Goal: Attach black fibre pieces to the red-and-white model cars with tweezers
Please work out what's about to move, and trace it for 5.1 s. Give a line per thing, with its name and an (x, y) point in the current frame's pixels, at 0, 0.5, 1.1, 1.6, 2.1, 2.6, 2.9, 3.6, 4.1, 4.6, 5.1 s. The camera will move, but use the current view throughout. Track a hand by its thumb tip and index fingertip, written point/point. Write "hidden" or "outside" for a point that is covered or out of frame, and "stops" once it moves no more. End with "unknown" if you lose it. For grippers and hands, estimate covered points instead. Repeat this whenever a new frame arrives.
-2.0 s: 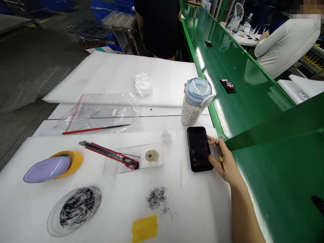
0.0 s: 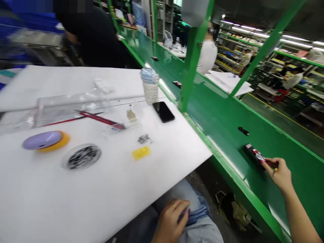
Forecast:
red-and-white model car on black base: (256, 156) (141, 184) (130, 187) (126, 189) (124, 189) (122, 189) (124, 188) (128, 187) (128, 181) stops
black tweezers with yellow band: (274, 170) (169, 190) (156, 131) (144, 119) (153, 144) (153, 143) (147, 105) (143, 104) (158, 122) (159, 122) (158, 125)
thin glue applicator needle: hidden (129, 107) (129, 107) (134, 131) (142, 163) (141, 166) (134, 146) (121, 106) stops
left hand: (184, 206)/(190, 203) (146, 196)/(148, 197) (121, 208)/(126, 203) (120, 208)/(127, 204) (122, 206)/(126, 205) (121, 206)/(126, 205) (120, 206)/(126, 204) (120, 205)/(125, 203) (121, 197)/(120, 196) (120, 200)/(121, 199) (121, 200)/(123, 198)
right hand: (260, 161)/(273, 161) (153, 188)/(160, 185) (140, 123)/(142, 127) (123, 109)/(132, 115) (134, 145)/(151, 149) (137, 139)/(152, 146) (124, 96)/(141, 104) (120, 97)/(133, 106) (143, 130)/(151, 133) (148, 130)/(154, 131) (143, 132)/(154, 133)

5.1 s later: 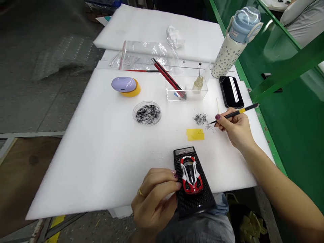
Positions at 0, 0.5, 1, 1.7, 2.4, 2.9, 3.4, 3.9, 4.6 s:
red-and-white model car on black base: (192, 178) (193, 177) (193, 177) (197, 177) (198, 178) (198, 178) (198, 179) (198, 179) (209, 176)
black tweezers with yellow band: (235, 113) (229, 134) (229, 134) (229, 167) (228, 171) (228, 171) (229, 171) (228, 171) (259, 170)
left hand: (175, 184)/(179, 186) (175, 183)/(179, 186) (176, 184)/(180, 186) (180, 184)/(180, 186) (180, 186)/(182, 186) (180, 185)/(182, 186) (180, 186)/(181, 186) (181, 184)/(180, 186) (196, 187)/(203, 191)
right hand: (212, 115)/(221, 120) (204, 133)/(213, 135) (204, 133)/(213, 135) (210, 160)/(222, 169) (211, 167)/(221, 176) (210, 167)/(219, 176) (209, 167)/(218, 175) (210, 168)/(218, 175) (246, 157)/(234, 162)

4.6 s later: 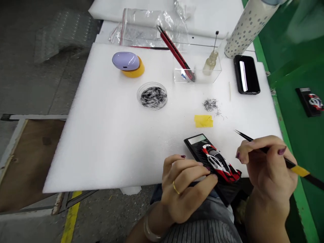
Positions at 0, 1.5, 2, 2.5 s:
red-and-white model car on black base: (218, 164) (270, 135) (294, 127) (295, 133)
black tweezers with yellow band: (283, 161) outside (320, 142) outside
red-and-white model car on black base: (311, 101) (311, 101) (311, 101) (321, 125)
left hand: (206, 174)/(214, 178) (209, 158)/(212, 167) (209, 161)/(211, 169) (207, 160)/(207, 167)
right hand: (267, 146)/(251, 150) (297, 147)/(321, 136) (307, 134)/(323, 134) outside

